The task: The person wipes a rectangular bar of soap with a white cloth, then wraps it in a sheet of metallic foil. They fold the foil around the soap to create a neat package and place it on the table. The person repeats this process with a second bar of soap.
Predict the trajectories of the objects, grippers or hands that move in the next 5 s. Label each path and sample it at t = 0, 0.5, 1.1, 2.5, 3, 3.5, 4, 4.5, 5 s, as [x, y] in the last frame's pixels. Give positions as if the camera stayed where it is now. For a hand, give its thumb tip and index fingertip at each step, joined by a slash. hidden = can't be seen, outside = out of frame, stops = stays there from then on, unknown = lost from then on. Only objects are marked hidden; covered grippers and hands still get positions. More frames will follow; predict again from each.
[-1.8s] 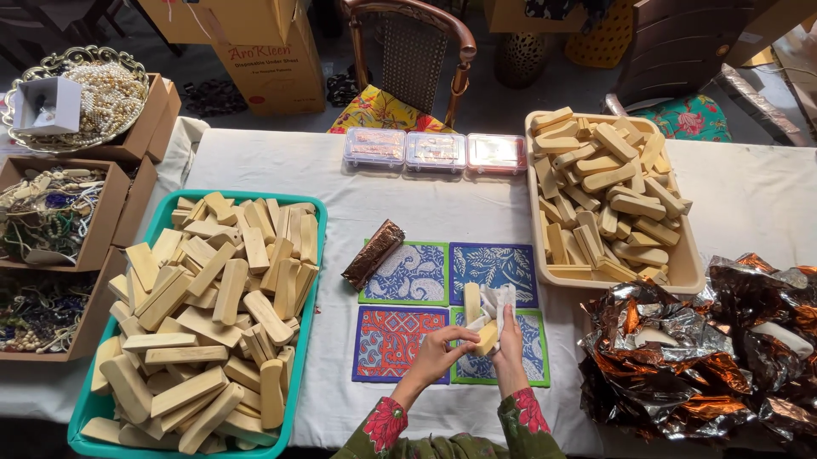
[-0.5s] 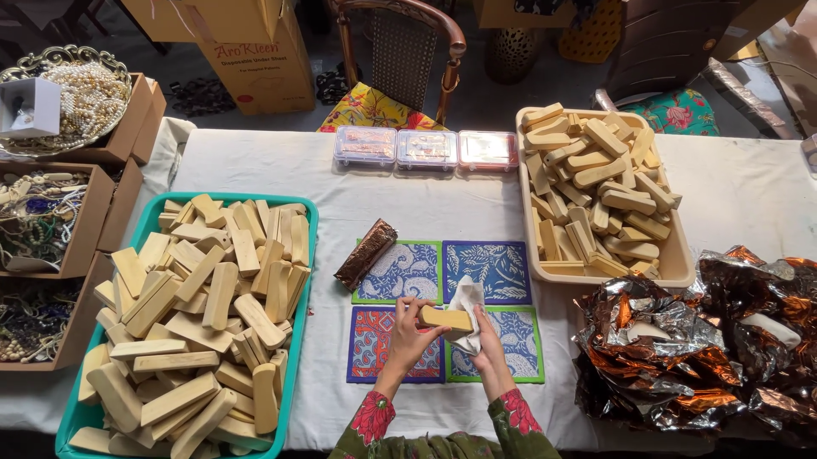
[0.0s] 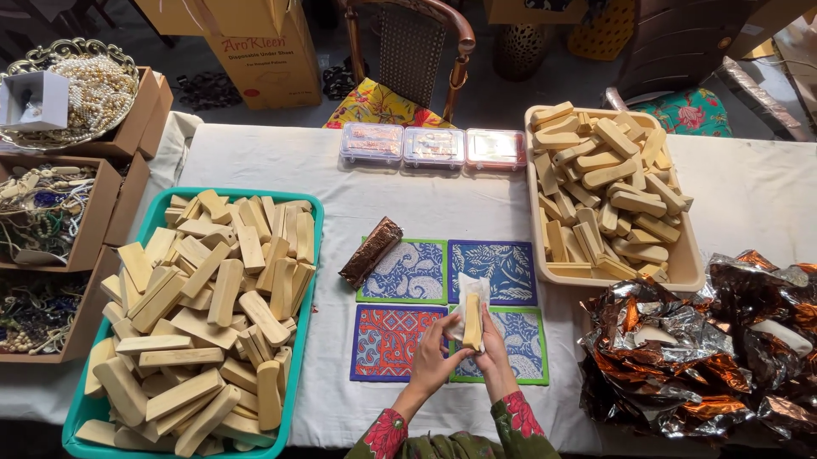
white cloth: [470, 293] [459, 295] [465, 294] [459, 319] [476, 321] [484, 312] [466, 319] [488, 312] [445, 331]
pale yellow soap bar: [472, 320] [468, 301] hidden [455, 335] [464, 318] [493, 342] [460, 324] [490, 339] [434, 326]
left hand: [472, 355]/[460, 316] [448, 331]/[443, 302] [444, 334]/[446, 323] [467, 349]/[450, 310] [458, 321]/[449, 297] [499, 366]/[479, 324] [464, 327]/[438, 296] [496, 372]/[498, 356] [448, 349]/[428, 311]
right hand: [486, 305]/[471, 301] [466, 312]/[463, 297] [473, 317]/[471, 293] [470, 316]/[465, 301] [483, 322]/[476, 318] [504, 317]/[490, 310] [477, 327]/[470, 325] [500, 312]/[477, 313] [453, 332]/[442, 326]

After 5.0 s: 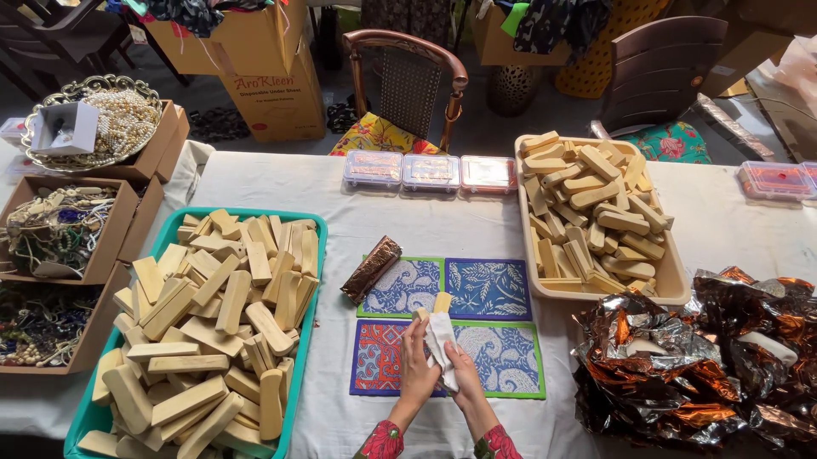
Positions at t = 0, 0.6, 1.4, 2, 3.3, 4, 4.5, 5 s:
white cloth: [442, 342] [496, 332] [470, 336] [561, 270] [564, 279] stops
pale yellow soap bar: [430, 335] [483, 369] [463, 344] [455, 347] [453, 339] [431, 330] stops
pale yellow soap bar: [440, 306] [440, 306] [440, 306] [440, 306] [505, 325] [450, 326] [460, 324] [440, 326]
left hand: [444, 357]/[425, 318] [467, 385]/[469, 370] [464, 358]/[449, 323] [445, 357]/[435, 348] [429, 333]/[441, 320] [422, 341]/[417, 313] [465, 346]/[454, 321] [424, 339]/[420, 318]
right hand: [449, 342]/[439, 337] [505, 340]/[490, 333] [480, 343]/[473, 341] [531, 296]/[556, 276] [498, 335]/[508, 326] [464, 343]/[457, 313] [461, 326]/[467, 306] [443, 340]/[435, 319]

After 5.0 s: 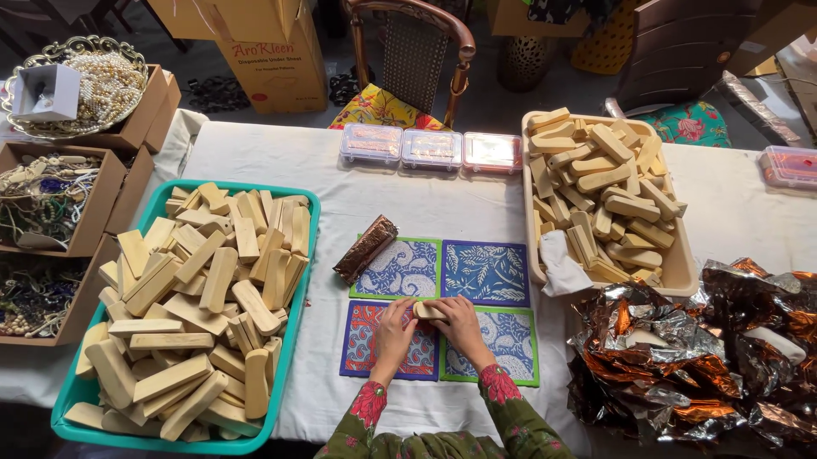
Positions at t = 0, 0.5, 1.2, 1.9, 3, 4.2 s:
pale yellow soap bar: [426, 315] [439, 316] stops
left hand: [416, 321]/[412, 300] [424, 321]/[426, 301] [418, 321]/[430, 303] [426, 322]/[434, 301] [426, 324]/[417, 303] [422, 321]/[416, 304]
right hand: [435, 322]/[427, 301] [450, 321]/[447, 297] [461, 327]/[455, 301] [466, 322]/[460, 301] [588, 318]/[613, 315] [701, 362]/[691, 368]

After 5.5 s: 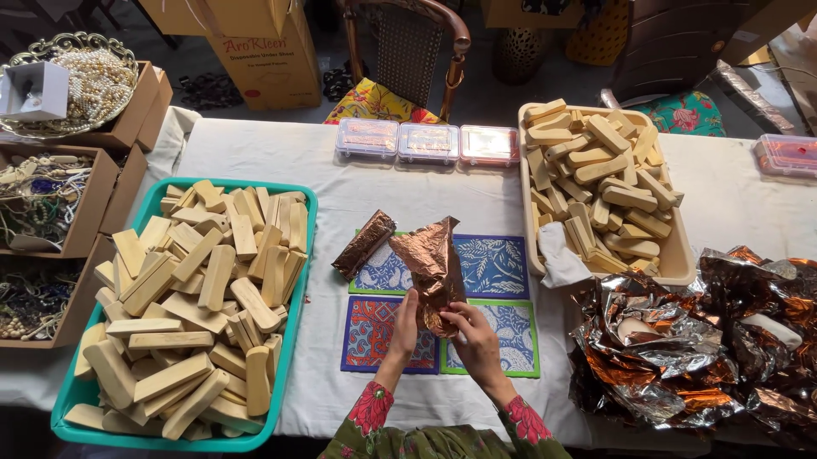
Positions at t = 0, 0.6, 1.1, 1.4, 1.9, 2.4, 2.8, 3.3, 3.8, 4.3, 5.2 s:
pale yellow soap bar: hidden hidden hidden [512, 303] [444, 308] [439, 319] [446, 325] [448, 324] [445, 318] stops
pale yellow soap bar: hidden hidden hidden [517, 298] [448, 301] [439, 311] [445, 316] [448, 314] [445, 306] stops
copper and silver foil sheet: [431, 270] [417, 273] [451, 280] [434, 275] [440, 273] [440, 273] [440, 273] [440, 273] [450, 269] [439, 272] [439, 272]
left hand: [419, 294]/[427, 285] [428, 312]/[439, 291] [433, 318]/[450, 303] [439, 338]/[435, 318] [430, 333]/[431, 326] [423, 310]/[416, 292] [439, 335]/[439, 304] [439, 338]/[440, 304] [429, 324]/[437, 286] [431, 332]/[408, 297] [428, 331]/[407, 292]
right hand: [448, 334]/[444, 311] [460, 310]/[474, 288] [471, 331]/[480, 314] [507, 316]/[525, 305] [458, 320]/[455, 295] [462, 325]/[451, 301] [460, 327]/[451, 304] [451, 334]/[452, 302] [454, 325]/[454, 299] stops

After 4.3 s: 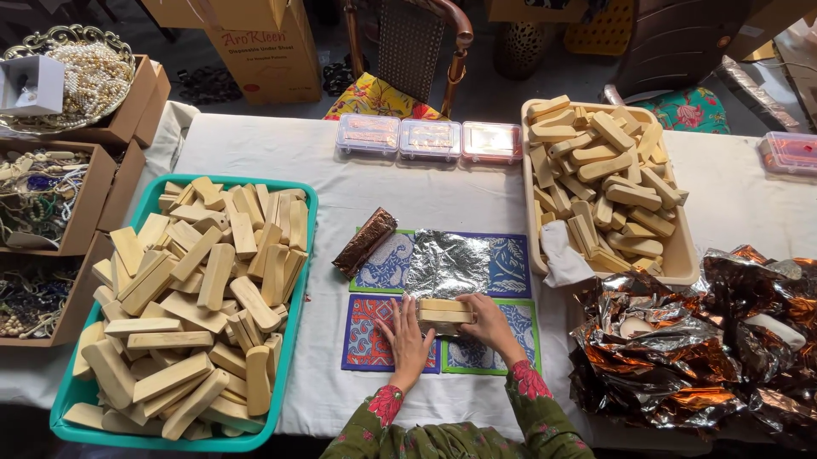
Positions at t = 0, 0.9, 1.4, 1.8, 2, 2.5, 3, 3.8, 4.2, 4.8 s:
left hand: [434, 330]/[410, 296] [430, 329]/[410, 291] [431, 326]/[427, 293] [439, 337]/[433, 325] [437, 336]/[432, 328] [436, 327]/[431, 319] [427, 323]/[429, 307] [430, 307]/[426, 300] [441, 312]/[438, 300] [440, 317]/[443, 302]
right hand: [460, 327]/[457, 299] [458, 325]/[455, 297] [461, 326]/[457, 298] [461, 325]/[458, 295] [461, 325]/[458, 297] [452, 333]/[451, 294] [457, 326]/[452, 298] [456, 309]/[455, 302] [457, 308]/[456, 301] [456, 323]/[454, 299]

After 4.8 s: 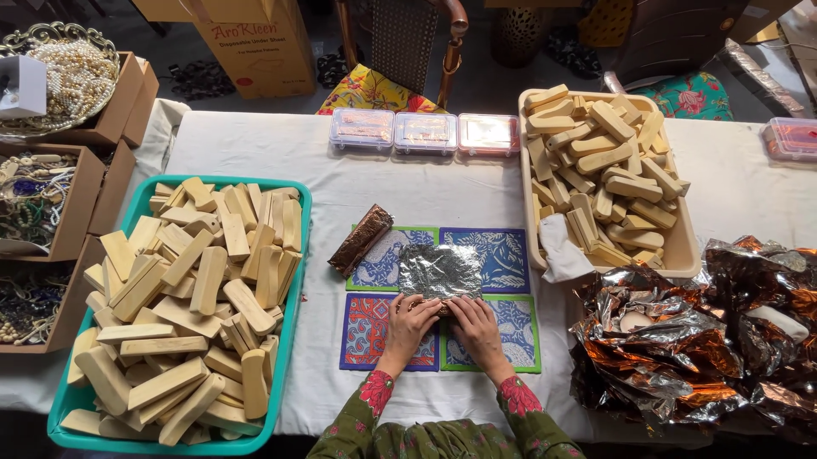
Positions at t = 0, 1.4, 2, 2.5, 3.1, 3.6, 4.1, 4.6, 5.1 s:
copper and silver foil sheet: [439, 277] [434, 293] [435, 295] [436, 295] stops
left hand: [437, 318]/[440, 303] [408, 324]/[409, 301] [401, 310]/[390, 296] [394, 304]/[397, 285] [397, 292]/[392, 289] [440, 332]/[439, 300] [437, 334]/[431, 305] [438, 326]/[424, 299] [437, 318]/[437, 302]

